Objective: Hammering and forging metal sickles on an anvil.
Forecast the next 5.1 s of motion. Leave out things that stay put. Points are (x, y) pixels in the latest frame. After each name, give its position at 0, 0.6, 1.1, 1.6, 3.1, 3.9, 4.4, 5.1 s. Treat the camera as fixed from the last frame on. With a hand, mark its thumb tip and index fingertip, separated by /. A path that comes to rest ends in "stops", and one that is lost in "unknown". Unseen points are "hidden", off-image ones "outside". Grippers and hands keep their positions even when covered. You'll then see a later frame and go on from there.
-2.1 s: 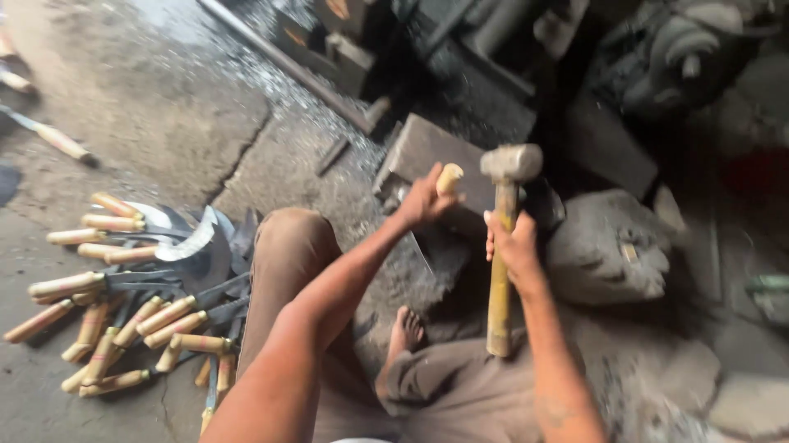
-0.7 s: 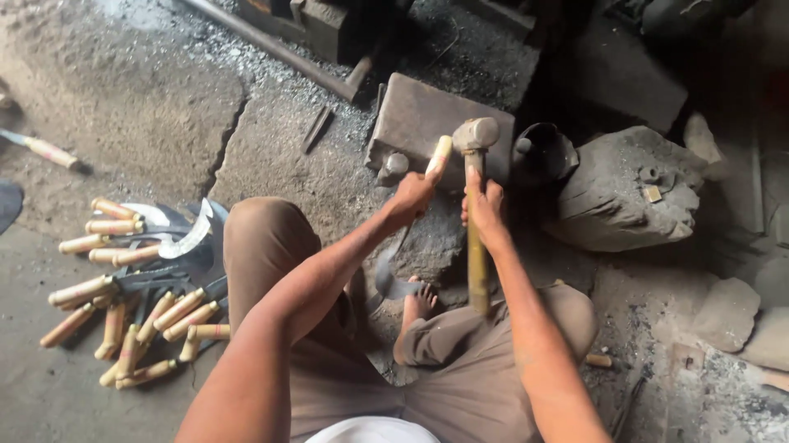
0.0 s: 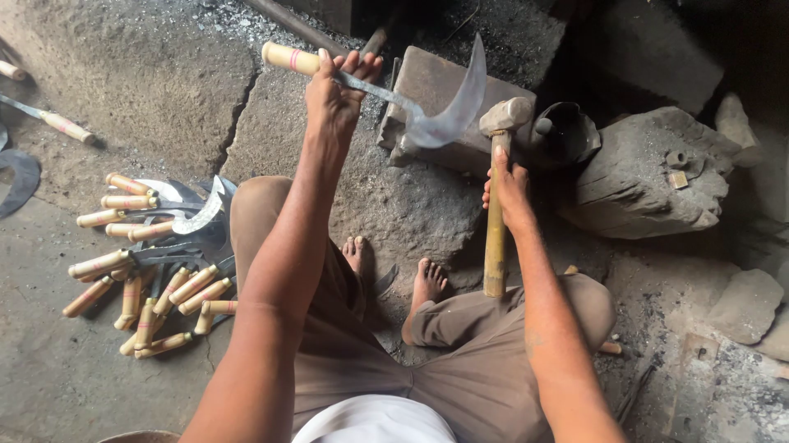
hammer with yellow wooden handle: (499, 178) (545, 110) (486, 109) (495, 139) (489, 116) (458, 94) (479, 108) (480, 105)
sickle with pale wooden handle: (376, 91) (368, 99) (369, 99) (369, 115) (367, 110) (260, 19) hidden hidden
left hand: (321, 55)/(342, 58) (345, 80)/(344, 83) (351, 86)/(351, 90) (349, 84)/(348, 89) (349, 83)/(347, 87) (222, 8)/(229, 2) outside (223, 268)/(205, 261)
right hand: (499, 149)/(492, 174) (550, 107)/(520, 124) (490, 102)/(476, 127) (503, 113)/(486, 142) (481, 95)/(476, 121) (438, 103)/(468, 99) (462, 126)/(492, 116) (460, 114)/(493, 99)

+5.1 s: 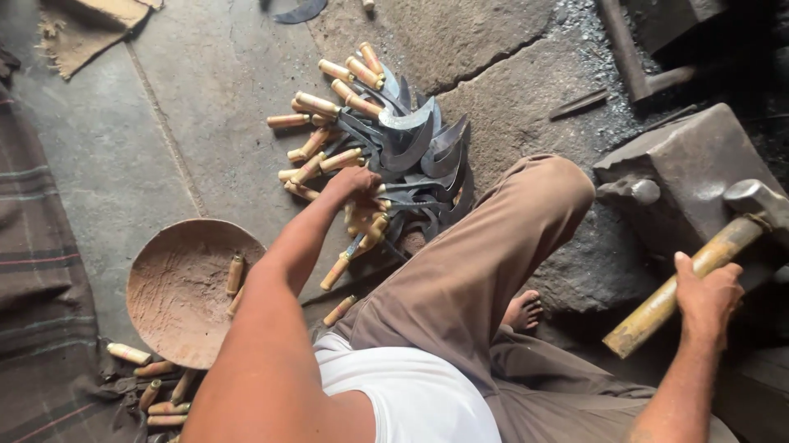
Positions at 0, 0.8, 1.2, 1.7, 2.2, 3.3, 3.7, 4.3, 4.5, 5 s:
hammer with yellow wooden handle: (703, 262) (672, 260) (669, 281) outside (781, 290) (747, 278) (651, 274) (666, 275) (740, 300) outside
sickle with tan wooden handle: (370, 188) (585, 40) (617, 223) (637, 229) (628, 235) (609, 237) (617, 229) (622, 225) (660, 248) (684, 282)
left hand: (380, 194)/(374, 179) (541, 148)/(540, 137) (610, 218)/(595, 230) (616, 232)/(594, 254) (613, 234)/(588, 259) (600, 233)/(570, 256) (610, 230)/(581, 254) (604, 235)/(575, 246) (624, 248)/(598, 238) (634, 258)/(630, 240)
right hand: (677, 253)/(719, 268) (699, 245)/(675, 235) (688, 258)/(669, 253) outside (717, 288)/(733, 294) (688, 284)/(705, 290) (636, 284)/(656, 290) (630, 276)/(640, 281) (681, 299)/(691, 303) outside

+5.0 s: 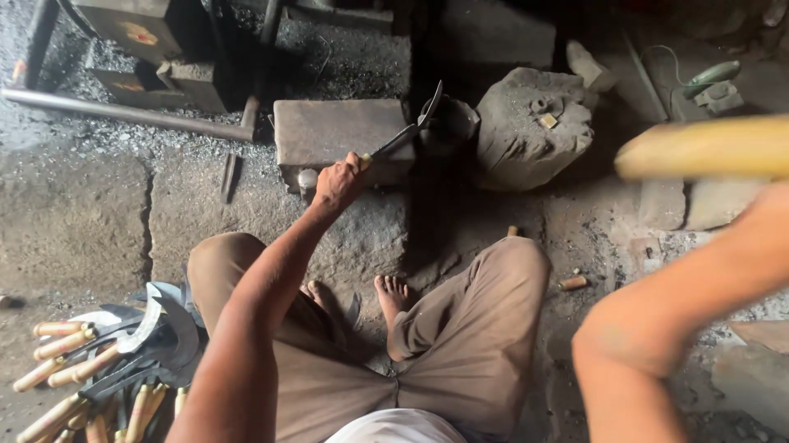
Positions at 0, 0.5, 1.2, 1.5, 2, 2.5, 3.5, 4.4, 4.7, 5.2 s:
hammer with yellow wooden handle: (740, 148) (427, 164) (474, 120) (426, 186) (420, 201) (496, 101) (416, 182) (424, 187) (420, 139) (389, 193)
sickle with tan wooden handle: (392, 143) (389, 144) (393, 144) (380, 145) (347, 213) (365, 202) (356, 189) (278, 137) (297, 149) (298, 154)
left hand: (363, 168)/(349, 165) (362, 173)/(353, 168) (361, 169)/(352, 165) (360, 166)/(347, 169) (361, 229)/(366, 239) (363, 220)/(377, 243) (352, 200)/(361, 226) (203, 105)/(210, 122) (239, 110)/(232, 125) (251, 124)/(239, 130)
right hand: (590, 115)/(614, 100) (440, 156)/(461, 154) (449, 150)/(461, 148) (415, 207)/(422, 206) (404, 193)/(413, 205) (453, 123)/(432, 127) (400, 175)/(417, 193) (403, 189)/(416, 193) (404, 167)/(407, 167) (383, 206)/(388, 204)

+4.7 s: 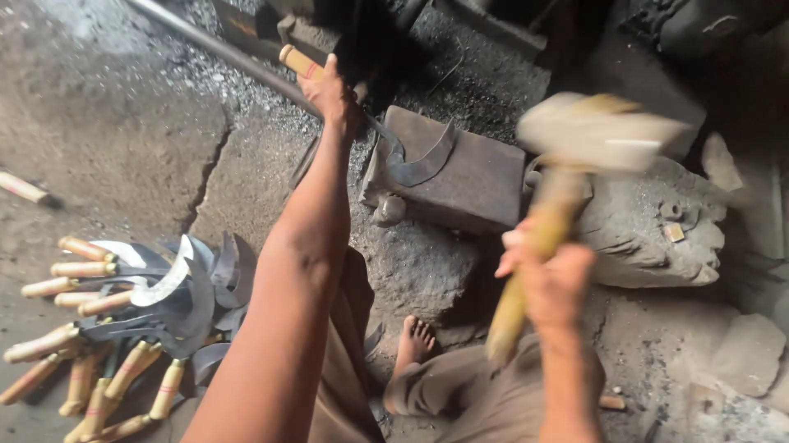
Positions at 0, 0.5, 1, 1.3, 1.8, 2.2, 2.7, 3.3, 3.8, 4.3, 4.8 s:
hammer with yellow wooden handle: (552, 215) (465, 232) (494, 193) (560, 174) (474, 193) (441, 221) (480, 186) (459, 219) (514, 190) (611, 201) (629, 181)
left hand: (329, 54)/(311, 66) (334, 75)/(317, 75) (333, 72)/(311, 74) (330, 73)/(304, 80) (329, 65)/(310, 72) (327, 63)/(303, 71) (330, 79)/(307, 86) (324, 73)/(302, 80) (327, 80)/(305, 85) (329, 78)/(302, 84) (334, 76)/(308, 81)
right hand: (517, 236)/(521, 237) (452, 243)/(458, 242) (475, 220)/(481, 221) (501, 200)/(506, 202) (454, 225)/(461, 232) (443, 222)/(448, 230) (472, 207)/(482, 210) (458, 221)/(472, 223) (477, 211)/(487, 214) (499, 192)/(517, 192) (503, 190)/(514, 190)

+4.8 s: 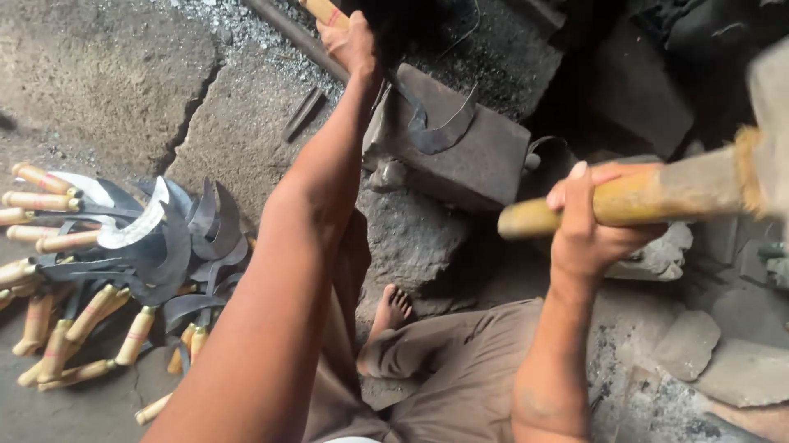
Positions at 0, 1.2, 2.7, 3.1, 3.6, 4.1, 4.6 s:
hammer with yellow wooden handle: (672, 193) (638, 173) (594, 172) (485, 180) (492, 189) (501, 185) (492, 188)
sickle with tan wooden handle: (392, 78) (390, 82) (392, 80) (391, 72) (387, 69) (377, 74) (375, 67)
left hand: (354, 15)/(322, 14) (371, 15)/(353, 11) (370, 4)/outside outside outside outside outside
right hand: (541, 179)/(551, 182) (529, 181)/(542, 189) (538, 191)/(542, 199) (473, 198)/(483, 199) (485, 197)/(490, 200) (498, 193)/(510, 192) (487, 196)/(502, 194)

